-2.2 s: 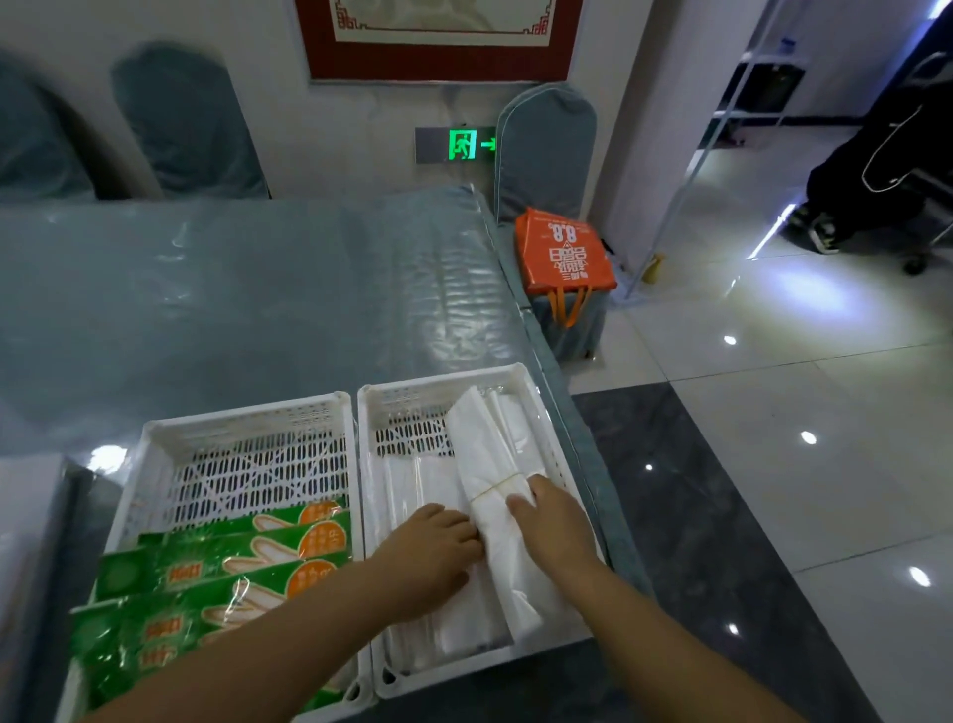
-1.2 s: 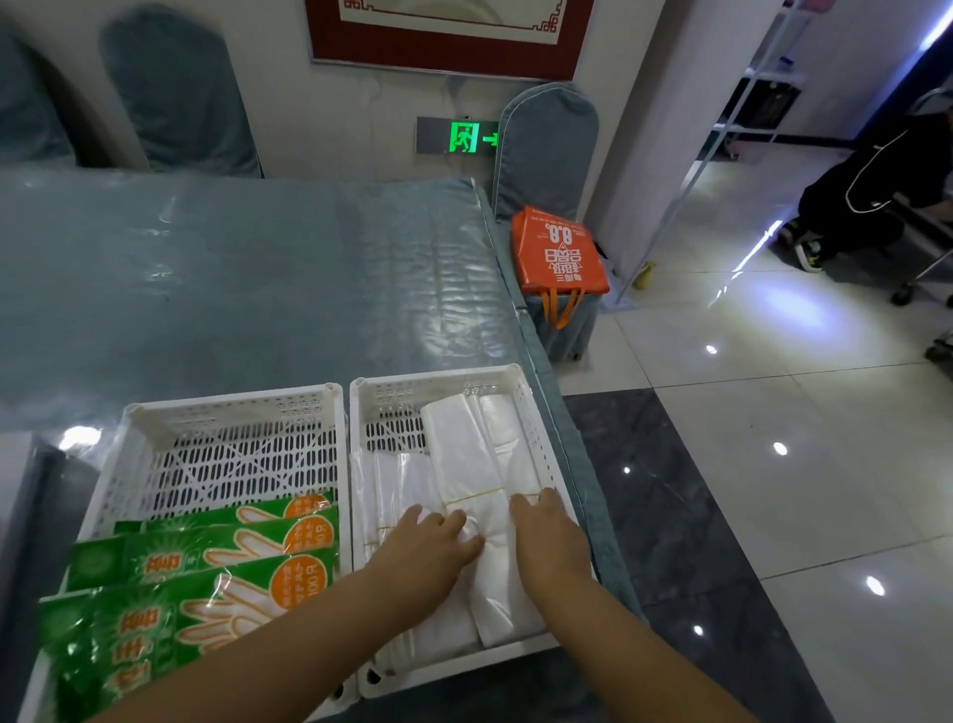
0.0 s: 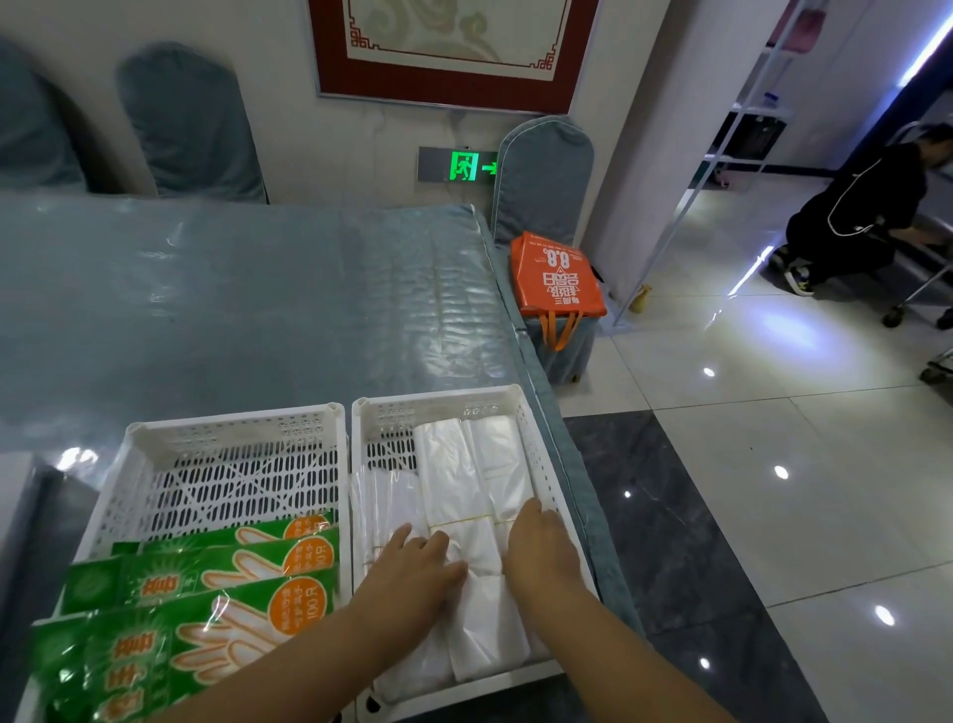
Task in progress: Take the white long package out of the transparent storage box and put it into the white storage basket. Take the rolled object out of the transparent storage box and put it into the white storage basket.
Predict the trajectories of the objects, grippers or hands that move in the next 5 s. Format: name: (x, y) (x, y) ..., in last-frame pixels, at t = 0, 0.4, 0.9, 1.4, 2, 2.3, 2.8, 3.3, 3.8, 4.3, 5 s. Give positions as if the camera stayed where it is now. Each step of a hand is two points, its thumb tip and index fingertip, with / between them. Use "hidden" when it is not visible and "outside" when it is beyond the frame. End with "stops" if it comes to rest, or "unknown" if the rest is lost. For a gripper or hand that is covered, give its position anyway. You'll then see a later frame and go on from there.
banded bundle of white plastic bags: (466, 537) (469, 535) (484, 532) (485, 533) (464, 467) stops
left hand: (441, 575)/(463, 554) (446, 582)/(463, 568) (450, 587)/(504, 557) (464, 615)/(503, 556) (393, 549)/(407, 524) (183, 524)/(175, 518) outside outside outside outside outside
right hand: (519, 540)/(527, 510) (514, 536)/(517, 533) (521, 531)/(526, 519) (529, 519)/(533, 502) (449, 503)/(448, 515) (236, 497)/(255, 504) outside outside outside outside outside

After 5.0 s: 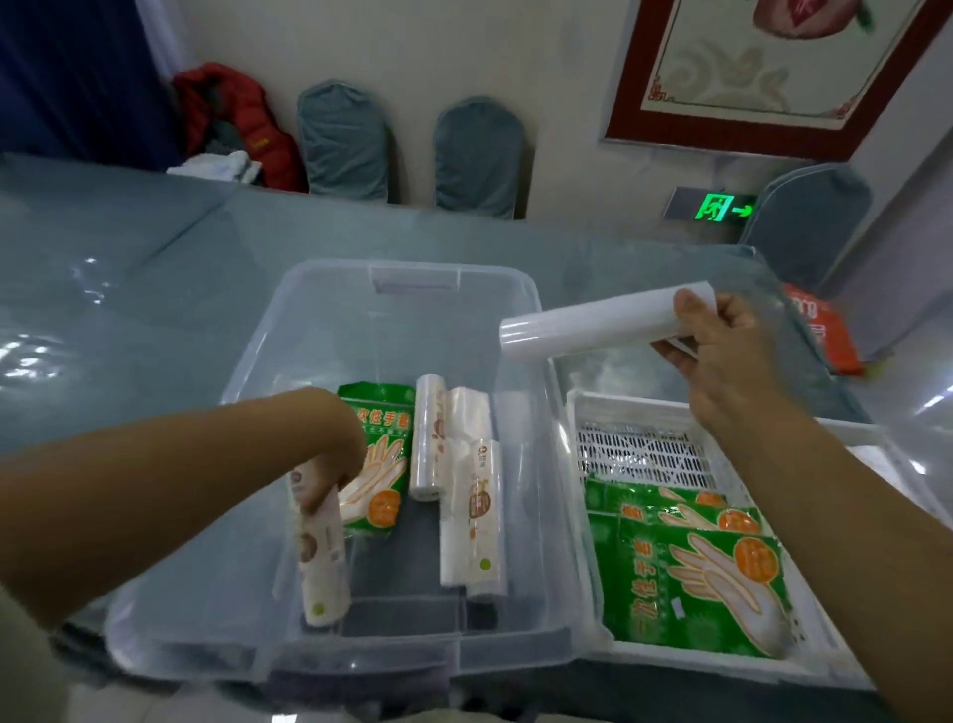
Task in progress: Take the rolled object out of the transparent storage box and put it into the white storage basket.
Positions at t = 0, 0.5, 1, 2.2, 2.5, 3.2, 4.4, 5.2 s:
plain white plastic roll: (608, 321) (688, 339) (677, 449) (671, 457) (668, 457) (677, 462) stops
roll in printed white wrapper: (319, 537) (483, 319) (625, 384) (654, 432) (648, 433) (657, 425) (679, 434) (679, 434)
left hand: (303, 514)/(329, 482) (478, 318)/(487, 292) (646, 367)/(621, 369) (641, 420)/(637, 418) (635, 416)/(635, 403) (661, 367)/(650, 371) (646, 439)/(653, 442) (659, 411)/(660, 415)
right hand: (677, 296)/(689, 301) (743, 312)/(754, 314) (720, 450)/(714, 425) (715, 478)/(713, 459) (706, 472)/(695, 446) (722, 427)/(710, 417) (693, 520)/(679, 512) (656, 496)/(657, 486)

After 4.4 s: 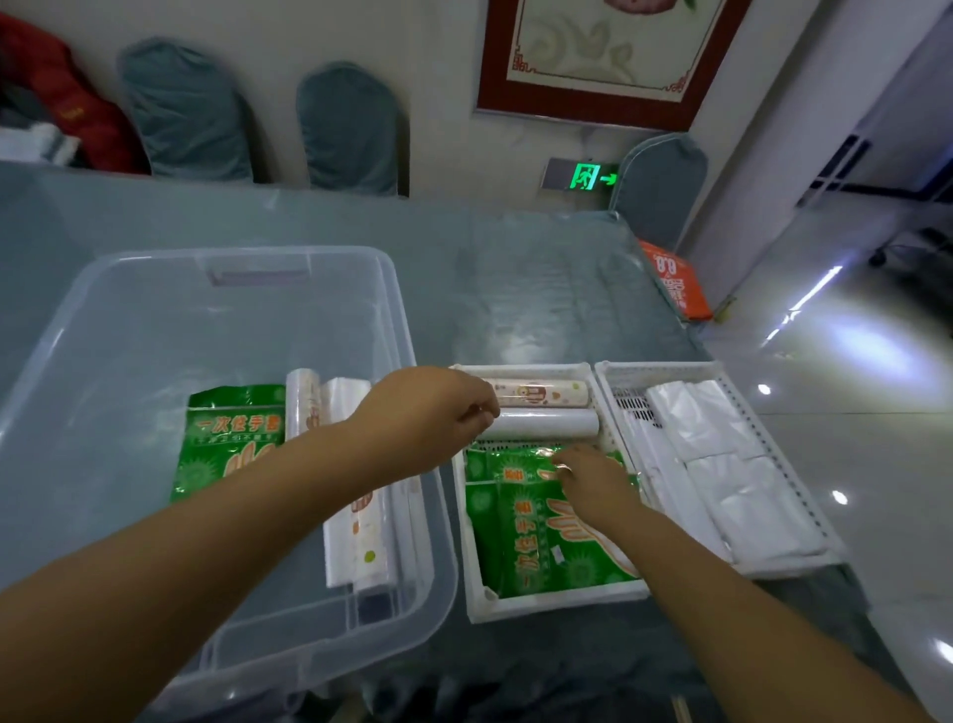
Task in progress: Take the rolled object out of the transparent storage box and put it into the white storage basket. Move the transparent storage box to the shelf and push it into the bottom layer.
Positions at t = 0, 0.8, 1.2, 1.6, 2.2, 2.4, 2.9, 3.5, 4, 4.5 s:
transparent storage box: (223, 462) (223, 462) (223, 462) (223, 462) (223, 462) (223, 462) (292, 466) (456, 437) outside outside
left hand: (492, 406)/(503, 407) (512, 376)/(516, 379) (513, 381)/(513, 383) (511, 382)/(512, 386) (337, 359)/(351, 356) (185, 369)/(207, 355) (16, 435)/outside (170, 254)/(163, 218) outside outside
right hand: (562, 471)/(552, 466) (535, 454)/(535, 445) (542, 459)/(548, 453) (557, 479)/(555, 473) (451, 363)/(460, 393) (386, 381)/(408, 387) (386, 431)/(413, 416) (622, 543)/(677, 529) outside outside

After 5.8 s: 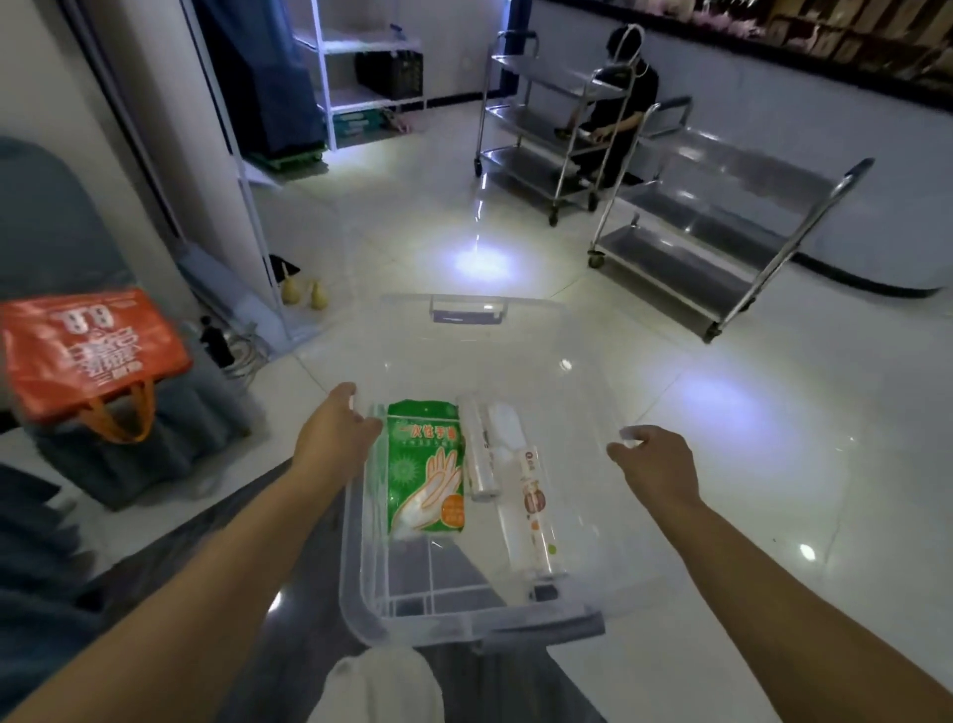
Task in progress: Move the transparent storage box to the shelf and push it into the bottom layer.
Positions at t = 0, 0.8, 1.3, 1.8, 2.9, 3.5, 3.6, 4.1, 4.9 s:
transparent storage box: (488, 474) (473, 239) (466, 162) (445, 108) (410, 57) (397, 47) (394, 45) (379, 56) (362, 76)
left hand: (376, 417)/(351, 383) (419, 203)/(408, 201) (425, 141)/(418, 142) (408, 89)/(407, 82) (383, 39)/(378, 41) (374, 35)/(371, 38) (372, 34)/(369, 37) (357, 48)/(355, 50) (344, 69)/(339, 68)
right hand: (610, 447)/(619, 433) (532, 213)/(539, 212) (509, 138)/(510, 139) (480, 97)/(481, 97) (433, 47)/(434, 46) (418, 35)/(419, 37) (414, 33)/(415, 35) (396, 44)/(396, 46) (377, 69)/(377, 68)

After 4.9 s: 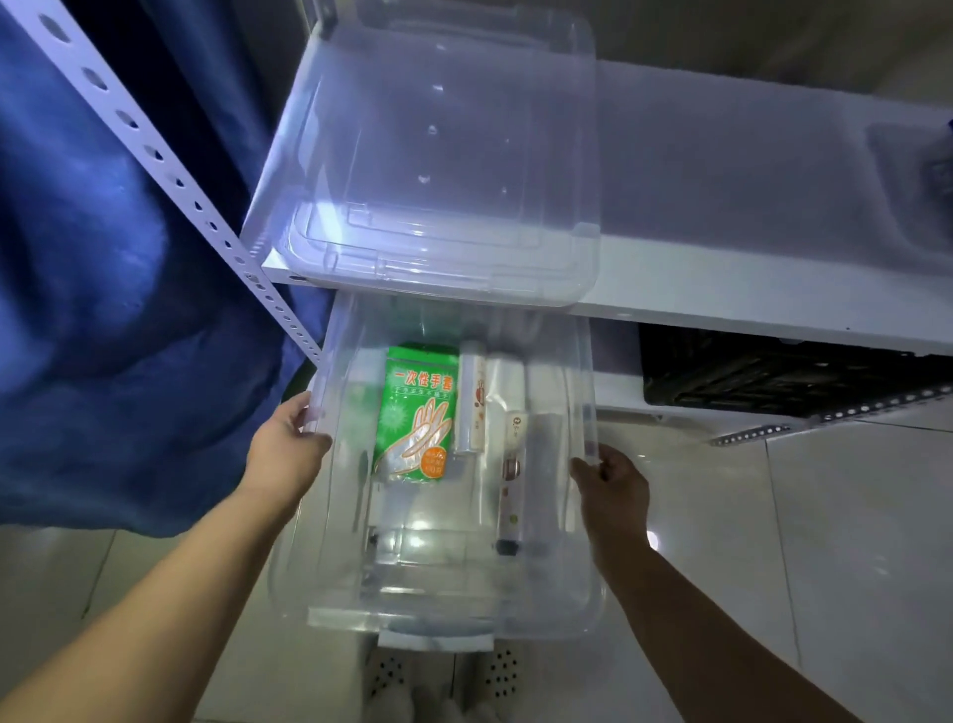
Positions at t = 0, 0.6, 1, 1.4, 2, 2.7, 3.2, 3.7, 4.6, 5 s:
transparent storage box: (447, 462) (453, 396) (462, 379) (457, 389) stops
transparent box lid: (444, 157) (444, 157) (444, 157) (444, 157) (434, 157) (560, 528) (595, 711) (494, 547) (456, 373) (458, 371)
left hand: (320, 439)/(322, 392) (316, 476)/(324, 474) (335, 444)/(337, 434) (343, 354)/(338, 329) (317, 282)/(315, 288) (344, 625)/(338, 549) outside/(377, 685) (334, 657)/(318, 597) (339, 415)/(331, 387) (344, 402)/(309, 409)
right hand: (575, 460)/(580, 443) (566, 380)/(573, 373) (578, 392)/(594, 373) (543, 307)/(550, 317) (539, 318)/(582, 327) outside outside (614, 705)/(640, 674) (569, 421)/(598, 415) (578, 410)/(600, 405)

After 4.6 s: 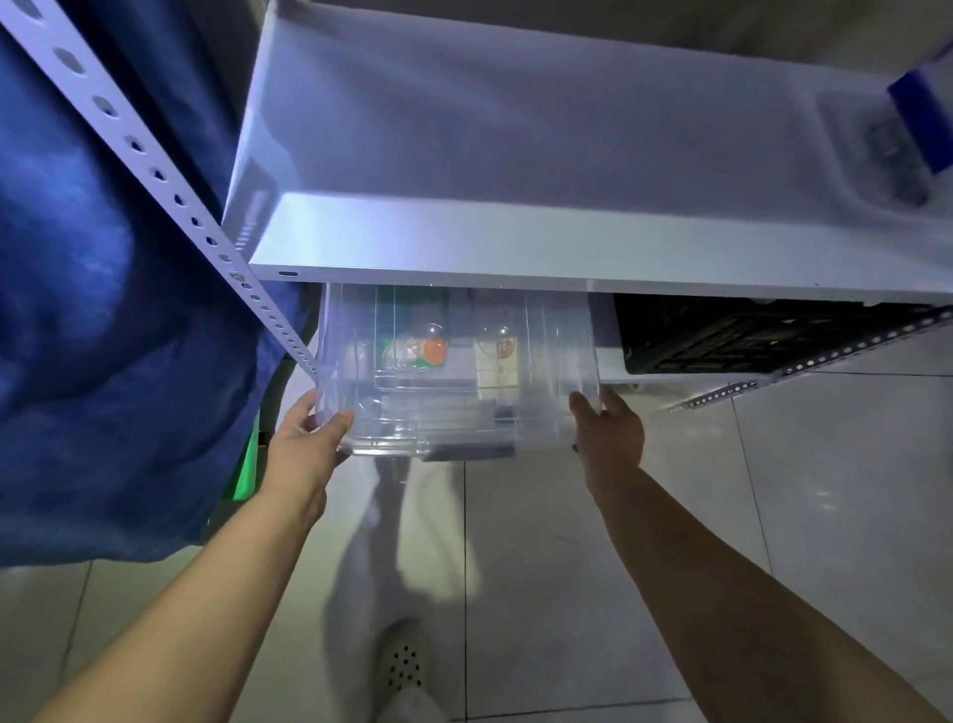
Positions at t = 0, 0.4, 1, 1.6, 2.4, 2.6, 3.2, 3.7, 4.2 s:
transparent storage box: (447, 373) (447, 373) (449, 371) (453, 360) (442, 334) (443, 331) (446, 328) (447, 329) (436, 331)
transparent box lid: (459, 358) (462, 357) (456, 356) (456, 349) (442, 323) (443, 324) (441, 324) stops
left hand: (346, 411)/(333, 384) (350, 398)/(310, 409) (444, 459)/(445, 461) (354, 398)/(354, 406) (420, 323)/(433, 344) (428, 319)/(434, 340) (434, 312)/(446, 323) (457, 313)/(463, 324) (420, 326)/(421, 341)
right hand: (572, 394)/(596, 387) (580, 382)/(598, 377) (580, 375)/(592, 374) (574, 401)/(573, 381) (545, 335)/(544, 340) (545, 333)/(542, 340) (545, 320)/(551, 323) (547, 321)/(547, 324) (546, 346)/(535, 348)

